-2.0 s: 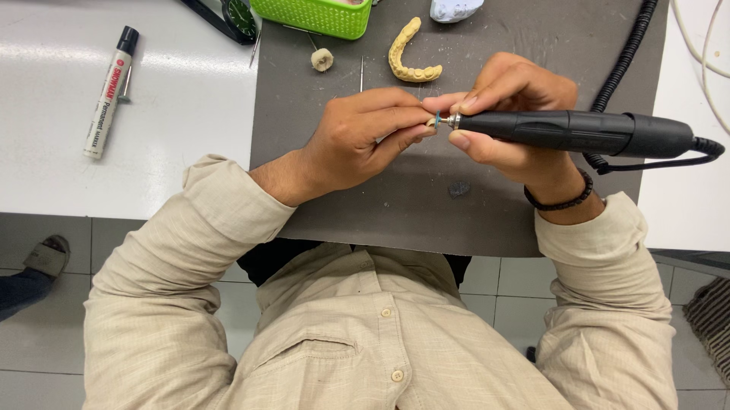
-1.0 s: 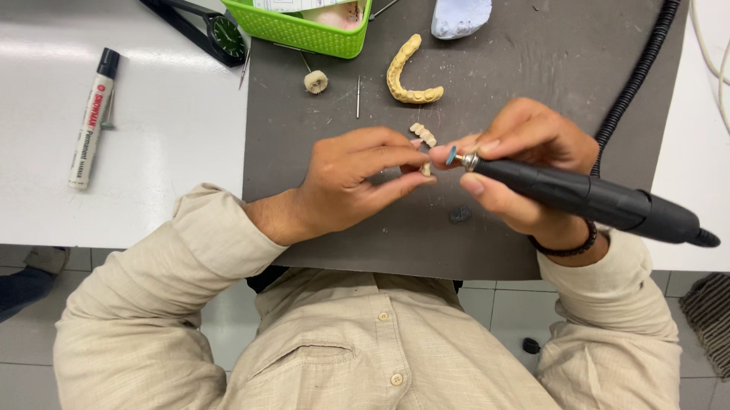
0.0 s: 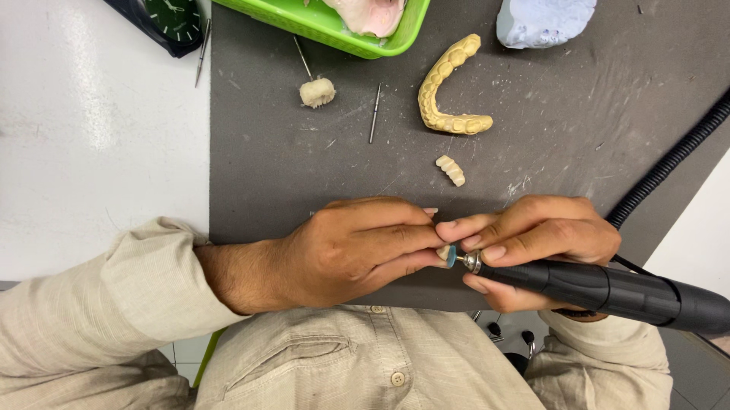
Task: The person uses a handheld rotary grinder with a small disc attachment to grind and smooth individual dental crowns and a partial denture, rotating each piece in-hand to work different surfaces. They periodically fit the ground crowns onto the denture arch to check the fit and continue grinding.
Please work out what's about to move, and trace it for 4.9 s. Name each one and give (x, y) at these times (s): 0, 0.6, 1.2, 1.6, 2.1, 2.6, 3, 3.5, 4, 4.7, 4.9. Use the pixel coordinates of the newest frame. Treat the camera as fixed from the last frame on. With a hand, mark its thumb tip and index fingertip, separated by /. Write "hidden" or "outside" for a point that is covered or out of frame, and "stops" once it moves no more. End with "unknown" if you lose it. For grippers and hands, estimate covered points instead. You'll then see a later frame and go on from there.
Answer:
black handheld rotary grinder: (599, 289) (606, 299) (608, 304) (607, 310) (603, 313) (618, 298) (598, 300) (592, 306) (592, 309) (592, 315) (591, 315)
small ivory dental crown: (443, 252) (448, 259) (451, 261) (452, 264) (448, 265) (442, 267) (441, 273) (441, 278) (444, 277) stops
left hand: (433, 265)/(443, 236) (438, 271)/(448, 242) (439, 275)/(452, 246) (439, 277)/(452, 249) (438, 278)/(452, 249) (443, 279)/(435, 255) (441, 293)/(432, 268) (443, 289)/(440, 269) (443, 294)/(444, 271) (441, 296)/(447, 278) (440, 296)/(447, 278)
right hand: (471, 279)/(490, 253) (473, 286)/(494, 259) (481, 285)/(503, 260) (477, 292)/(501, 267) (475, 288)/(498, 269) (514, 273)/(543, 247) (477, 300)/(495, 271) (465, 296)/(483, 272) (478, 303)/(501, 276) (470, 301)/(492, 280) (469, 300)/(490, 281)

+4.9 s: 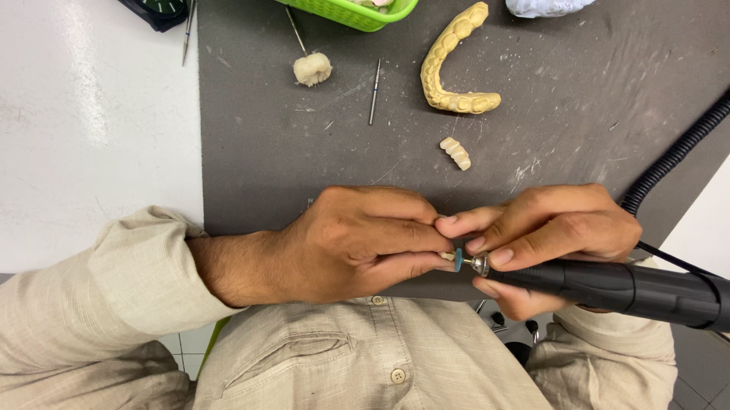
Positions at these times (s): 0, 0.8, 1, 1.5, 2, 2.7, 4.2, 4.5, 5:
black handheld rotary grinder: (607, 286) (602, 293) (603, 294) (598, 295) (594, 292) (600, 275) (618, 265) (622, 268) (682, 240)
small ivory dental crown: (447, 256) (444, 257) (445, 258) (442, 258) (438, 255) (437, 234) (448, 197) (448, 198) (447, 181)
left hand: (442, 271)/(448, 252) (440, 270)/(446, 250) (439, 273)/(445, 253) (436, 273)/(442, 254) (435, 272)/(442, 251) (435, 248)/(439, 229) (448, 211)/(447, 200) (449, 211)/(446, 200) (451, 197)/(447, 182)
right hand: (473, 275)/(496, 253) (467, 274)/(492, 259) (466, 275)/(492, 257) (464, 277)/(490, 260) (459, 275)/(484, 257) (469, 249)/(487, 231) (482, 219)/(501, 204) (478, 214)/(499, 200) (614, 191)/(609, 136)

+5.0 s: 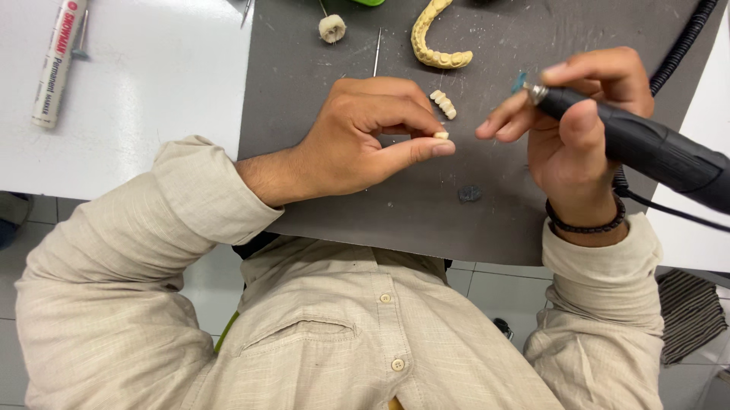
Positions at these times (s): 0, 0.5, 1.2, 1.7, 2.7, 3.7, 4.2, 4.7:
black handheld rotary grinder: (633, 141) (517, 141) (506, 88) (481, 55) (482, 65) (480, 68) (480, 66) (485, 63)
small ivory dental crown: (440, 136) (424, 79) (431, 37) (401, 2) (419, 44) hidden hidden hidden
yellow denture arch: (420, 43) (420, 43) (420, 43) (418, 26) (413, 40) (420, 39) (416, 34) (413, 30)
left hand: (445, 148)/(441, 137) (413, 76)/(424, 85) (425, 39)/(434, 24) (409, 2)/outside (432, 34)/(446, 28) (446, 26)/(444, 12) (446, 39)/(445, 20) (432, 31)/(448, 8)
right hand: (571, 109)/(559, 71) (436, 87)/(467, 53) (431, 30)/outside (421, 32)/outside (419, 36)/outside (419, 32)/(438, 1) (421, 32)/outside (429, 29)/outside

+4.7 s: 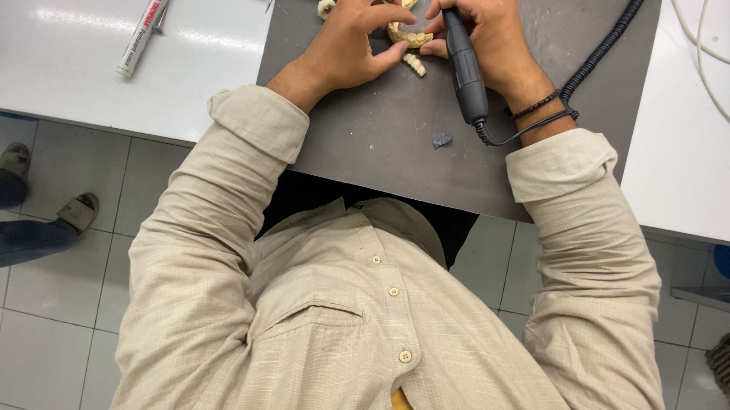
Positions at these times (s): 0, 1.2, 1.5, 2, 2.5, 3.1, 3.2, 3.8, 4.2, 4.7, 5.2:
black handheld rotary grinder: (464, 66) (502, 55) (530, 86) (536, 199) (540, 217) (522, 185) (519, 179) (501, 111) (513, 125) (518, 138) (522, 131)
small ivory dental crown: hidden (416, 15) (428, 62) (428, 150) (428, 181) (429, 159) (427, 155) (417, 95) (420, 104) (419, 112) (415, 101)
yellow denture arch: (396, 31) (399, 99) stops
left hand: (418, 41)/(426, 20) (428, 18)/(419, 7) (427, 72)/(422, 55) (422, 164)/(426, 142) (419, 195)/(425, 173) (416, 161)/(427, 143) (416, 158)/(422, 140) (403, 98)/(409, 82) (408, 100)/(410, 84) (408, 112)/(418, 85) (404, 116)/(413, 92)
right hand: (417, 42)/(426, 16) (428, 22)/(436, 6) (442, 59)/(464, 35) (452, 163)/(471, 140) (458, 204)/(475, 165) (443, 184)/(469, 134) (441, 178)/(467, 128) (433, 116)/(452, 79) (438, 118)/(459, 87) (433, 126)/(457, 93) (442, 110)/(455, 80)

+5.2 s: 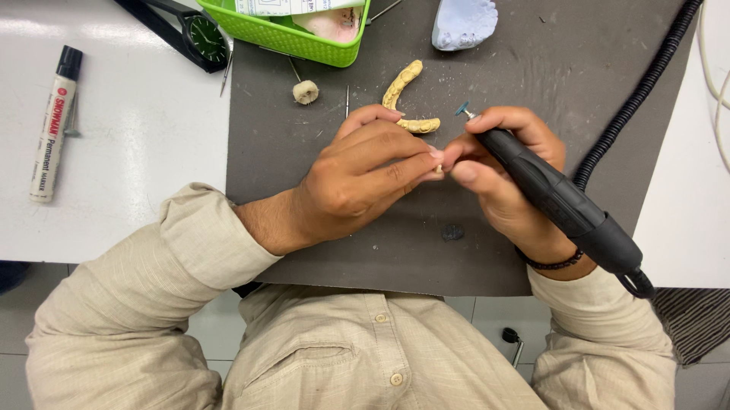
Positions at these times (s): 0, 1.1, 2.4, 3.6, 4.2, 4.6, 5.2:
black handheld rotary grinder: (557, 197) (577, 223) (579, 223) (555, 212) (537, 232) (541, 234) (590, 227)
small ivory dental crown: (439, 169) (437, 186) (439, 189) (439, 176) (443, 177) (445, 178) (453, 198)
left hand: (425, 181)/(438, 162) (429, 196)/(437, 173) (432, 200)/(441, 174) (435, 186)/(438, 166) (426, 188)/(439, 170) (429, 184)/(443, 166) (441, 205)/(450, 190)
right hand: (464, 164)/(476, 126) (462, 204)/(481, 179) (468, 204)/(486, 181) (476, 161)/(490, 136) (453, 177)/(482, 153) (463, 187)/(486, 149) (487, 214)/(506, 189)

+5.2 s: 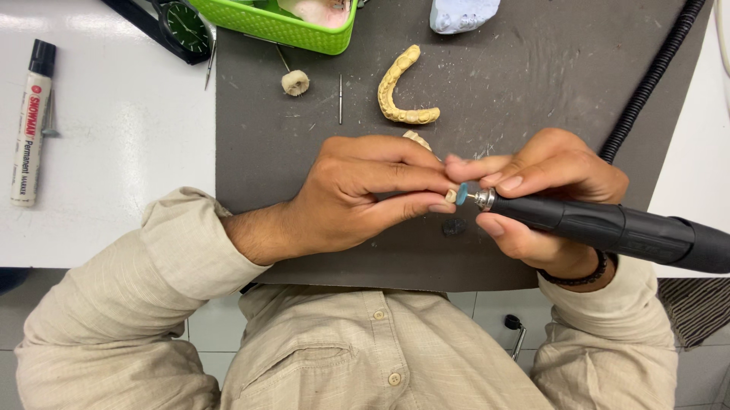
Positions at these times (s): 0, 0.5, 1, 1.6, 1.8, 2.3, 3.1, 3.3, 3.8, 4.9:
black handheld rotary grinder: (605, 228) (601, 227) (599, 226) (599, 226) (599, 226) (599, 223) (599, 223) (597, 224) (604, 218) (592, 213)

